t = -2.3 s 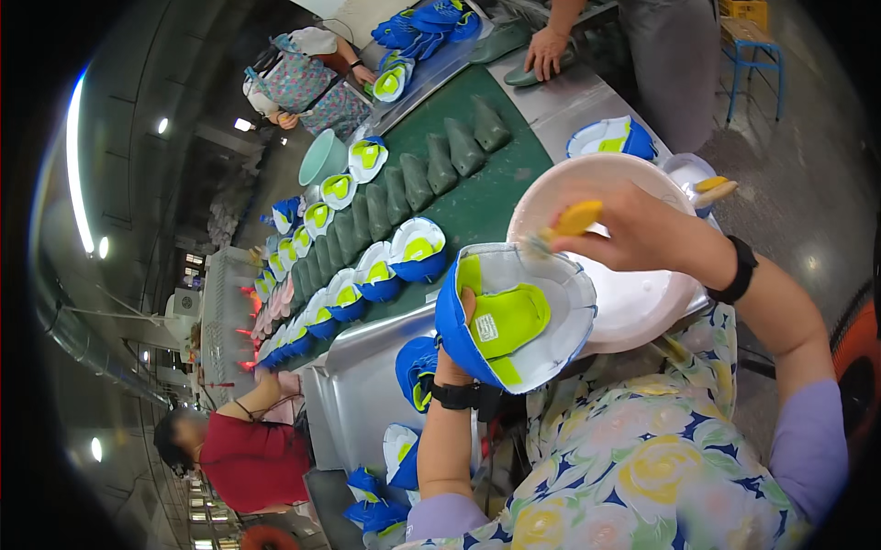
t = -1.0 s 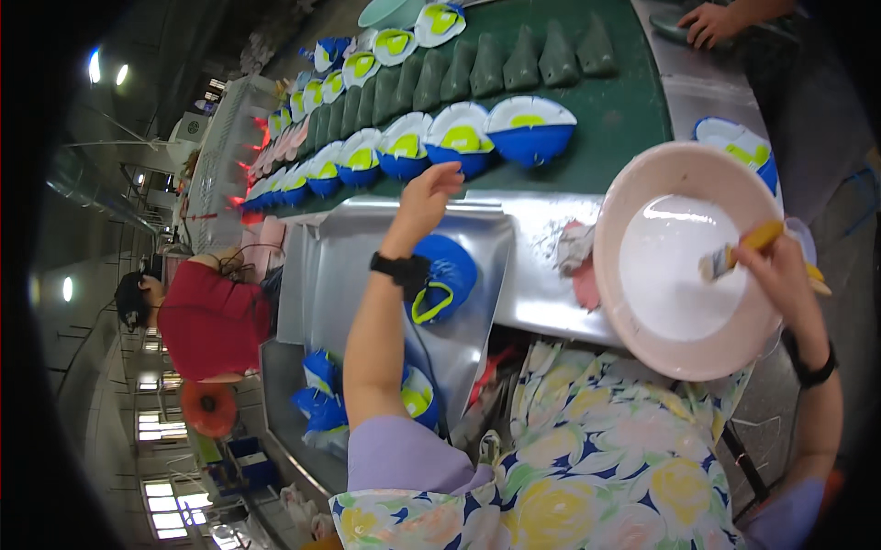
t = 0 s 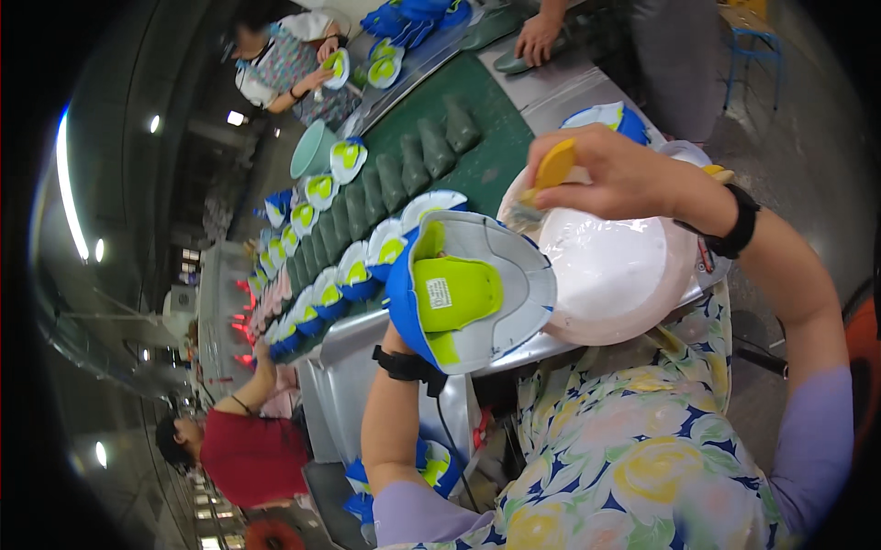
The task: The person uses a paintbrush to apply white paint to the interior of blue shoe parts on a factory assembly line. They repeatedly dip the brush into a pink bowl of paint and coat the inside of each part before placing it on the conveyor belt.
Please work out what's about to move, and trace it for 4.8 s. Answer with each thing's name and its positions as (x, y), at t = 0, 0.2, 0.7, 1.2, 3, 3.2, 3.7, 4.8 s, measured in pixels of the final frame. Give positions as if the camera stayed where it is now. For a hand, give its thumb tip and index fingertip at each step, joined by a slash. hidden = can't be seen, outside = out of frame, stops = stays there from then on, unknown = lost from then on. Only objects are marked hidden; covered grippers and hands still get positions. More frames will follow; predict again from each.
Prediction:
yellow-handled paintbrush: (545, 180) (564, 180) (560, 223) (560, 225) (570, 202) (589, 218) (604, 219) (649, 232)
blue shoe upper with green tongue: (468, 291) (477, 266) (456, 257) (449, 261) (505, 290) (486, 279) (468, 274) (456, 205)
left hand: (419, 249)/(448, 241) (423, 243)/(447, 227) (408, 268)/(403, 240) (398, 256)/(414, 234) (458, 270)/(476, 251) (449, 270)/(464, 251) (439, 275)/(446, 258) (385, 354)/(367, 338)
right hand: (543, 205)/(545, 188) (556, 199)/(572, 182) (547, 219)/(561, 230) (552, 233)/(553, 224) (565, 220)/(573, 206) (586, 231)/(590, 220) (604, 234)/(602, 220) (661, 233)/(659, 227)

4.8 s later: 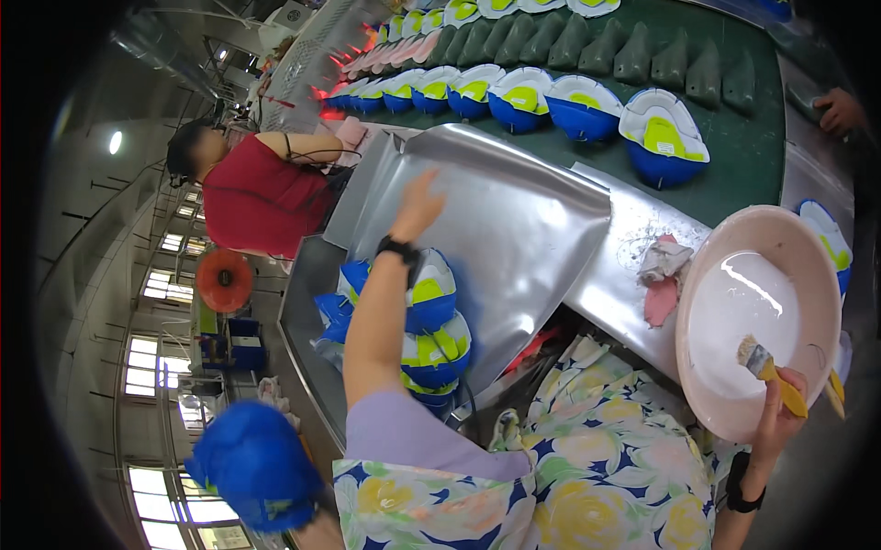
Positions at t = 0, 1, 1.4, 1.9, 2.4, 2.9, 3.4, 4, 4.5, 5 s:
yellow-handled paintbrush: (772, 377) (801, 346) (730, 324) (838, 301) (816, 314) (819, 349) (766, 381) (796, 318) (786, 303) (803, 360)
blue shoe upper with green tongue: (429, 291) (580, 272) (585, 253) (673, 260) (778, 273) (766, 268) (732, 397) (772, 387) (751, 347) (782, 358)
left hand: (468, 193)/(462, 162) (558, 269)/(590, 255) (553, 230)/(566, 200) unknown
right hand: (776, 391)/(781, 384) (799, 346)/(798, 345) (723, 330)/(731, 324) (827, 318)/(834, 303) (822, 313)/(810, 318) (814, 353)/(814, 340) (753, 390)/(773, 377) (789, 330)/(791, 322) (778, 319)/(781, 311) (797, 366)/(802, 354)

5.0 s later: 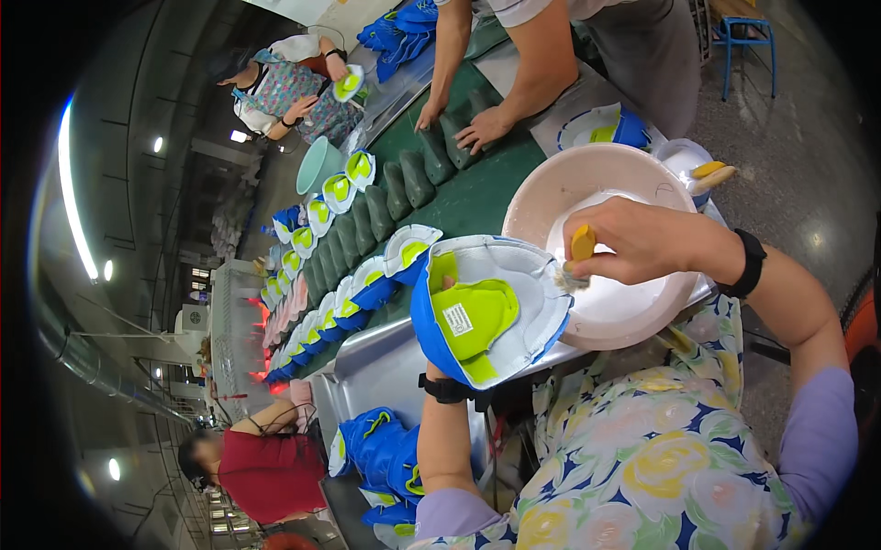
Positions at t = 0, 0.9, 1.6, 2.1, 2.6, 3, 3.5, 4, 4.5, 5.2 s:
yellow-handled paintbrush: (580, 254) (570, 220) (616, 226) (668, 237) (653, 242) (650, 238) (660, 215) (567, 272) (566, 180) (578, 226)
blue shoe upper with green tongue: (410, 254) (410, 254) (410, 254) (389, 256) (386, 274) stops
blue shoe upper with green tongue: (489, 311) (478, 304) (439, 233) (429, 228) stops
blue shoe upper with green tongue: hidden hidden hidden hidden hidden hidden (364, 382) (397, 347) (495, 285) (478, 239)
stack of blue shoe uppers: (380, 451) (380, 451) (380, 451) (380, 451) (408, 450) (366, 368) (395, 421) stops
left hand: (439, 284)/(446, 262) (433, 289)/(460, 273) (438, 250)/(430, 241) (448, 251)/(436, 239) (387, 436)/(369, 429) (438, 362)/(437, 340) (343, 396)/(332, 382) (361, 335)/(366, 313) (446, 244)/(471, 231) (441, 250)/(443, 222)
right hand: (577, 265)/(576, 253) (566, 244)/(568, 226) (615, 232)/(621, 223) (674, 239)/(672, 231) (656, 241)/(656, 239) (651, 238)/(653, 234) (652, 224)/(651, 218) (569, 287)/(574, 276) (565, 201)/(570, 184) (567, 224)/(580, 232)

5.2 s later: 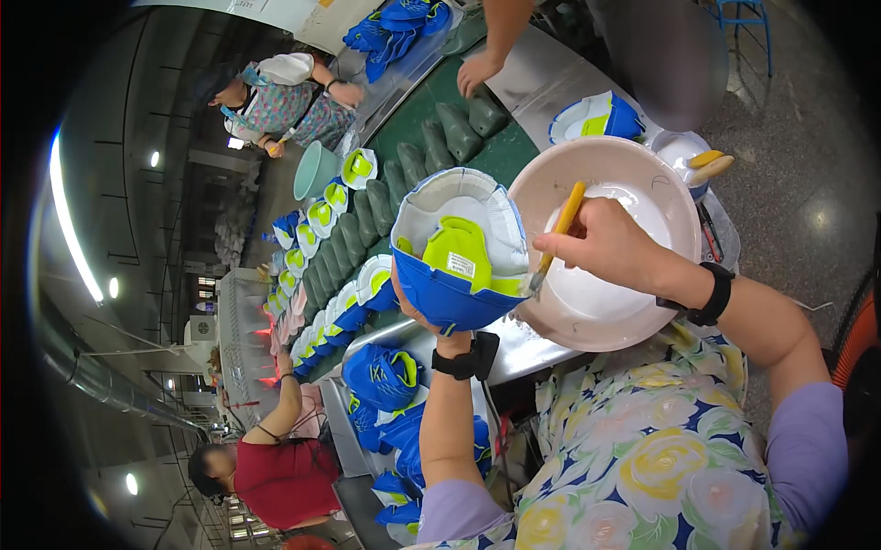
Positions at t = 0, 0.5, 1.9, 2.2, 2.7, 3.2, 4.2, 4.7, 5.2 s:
yellow-handled paintbrush: (556, 236) (558, 237) (531, 234) (521, 209) (607, 220) (637, 236) (583, 244) (584, 264) (596, 217)
blue shoe upper with green tongue: (458, 250) (447, 250) (491, 305) (508, 297) (433, 228) (421, 239) stops
blue shoe upper with green tongue: (381, 377) (381, 377) (381, 377) (381, 377) (381, 377) (381, 377) (375, 378) (357, 389) (368, 348)
blue shoe upper with green tongue: hidden hidden hidden hidden hidden hidden (427, 351) (413, 383) (466, 262)
left hand: (419, 266)/(422, 236) (411, 268)/(406, 240) (437, 285)/(464, 260) (462, 264)/(473, 240) (428, 245)/(420, 234) (399, 296)/(388, 279) (356, 377)/(348, 368) (333, 382)/(337, 373) (320, 351)/(344, 328)
right hand: (543, 237)/(560, 242) (544, 245)/(553, 247) (542, 249)/(536, 239) (527, 227)/(529, 208) (605, 223)/(613, 218) (637, 241)/(642, 236) (586, 262)/(590, 250) (591, 275)/(589, 265) (595, 229)/(601, 218)

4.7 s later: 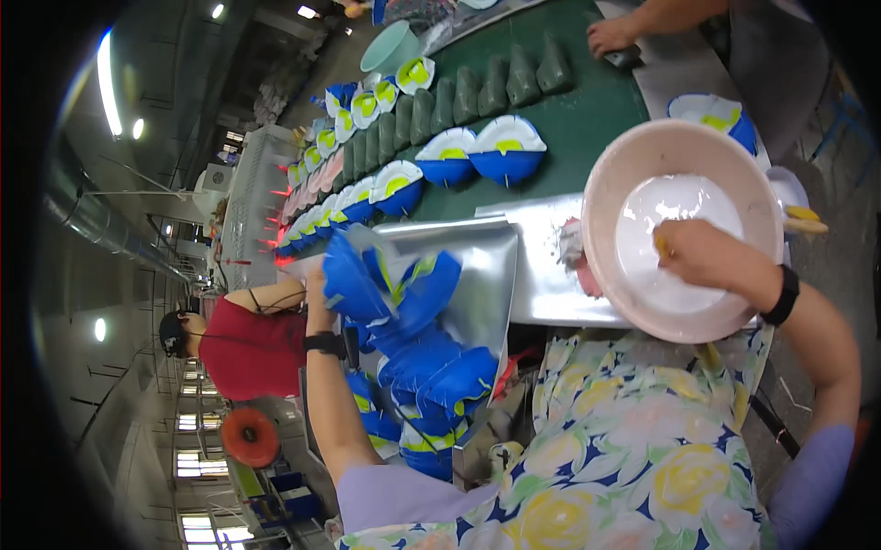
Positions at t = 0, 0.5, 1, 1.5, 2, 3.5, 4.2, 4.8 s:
yellow-handled paintbrush: (663, 247) (702, 209) (705, 132) (700, 181) (715, 189) (694, 176) (710, 203) (686, 194)
blue shoe upper with green tongue: (358, 279) (394, 240) (586, 220) (580, 174) (576, 181) (622, 246) (535, 116) (546, 132)
blue shoe upper with green tongue: (421, 293) (540, 187) hidden hidden hidden (513, 187) (513, 187) (508, 180)
left hand: (336, 265)/(344, 255) (339, 224)/(376, 207) (521, 155)/(558, 156) (504, 170)/(525, 150) (502, 160)/(527, 142) (561, 193)/(585, 186) (511, 145)/(499, 128) (481, 202)/(485, 189)
right hand: (666, 262)/(667, 251) (697, 220)/(705, 212) (697, 156)/(706, 140) (697, 172)/(697, 189) (707, 201)/(708, 187) (690, 200)/(700, 184) (704, 206)/(712, 206) (679, 207)/(687, 205)

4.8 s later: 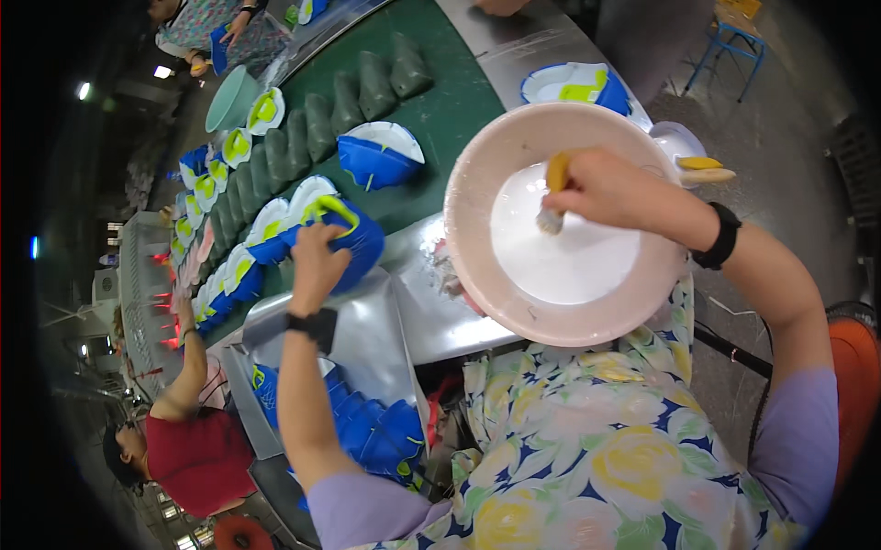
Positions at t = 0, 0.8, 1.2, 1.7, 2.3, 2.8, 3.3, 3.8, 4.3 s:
yellow-handled paintbrush: (555, 190) (535, 220) (530, 212) (555, 155) (577, 170) (598, 138) (575, 191) (626, 178) (575, 177)
blue shoe upper with green tongue: (346, 242) (367, 365) (367, 358) (313, 372) (402, 326) (537, 231) (563, 261) (584, 287) (592, 270)
left hand: (338, 257)/(338, 241) (383, 344)/(375, 327) (350, 349)/(340, 325) (294, 323)/(283, 284) (334, 237)/(362, 210) (357, 185)/(400, 151) unknown
right hand: (549, 208)/(559, 200) (538, 235)/(542, 220) (529, 228)/(536, 213) (543, 171)/(555, 159) (573, 187)/(575, 168) (589, 146)/(604, 143) (568, 191)/(568, 193) (615, 209)/(622, 179) (573, 198)/(582, 178)

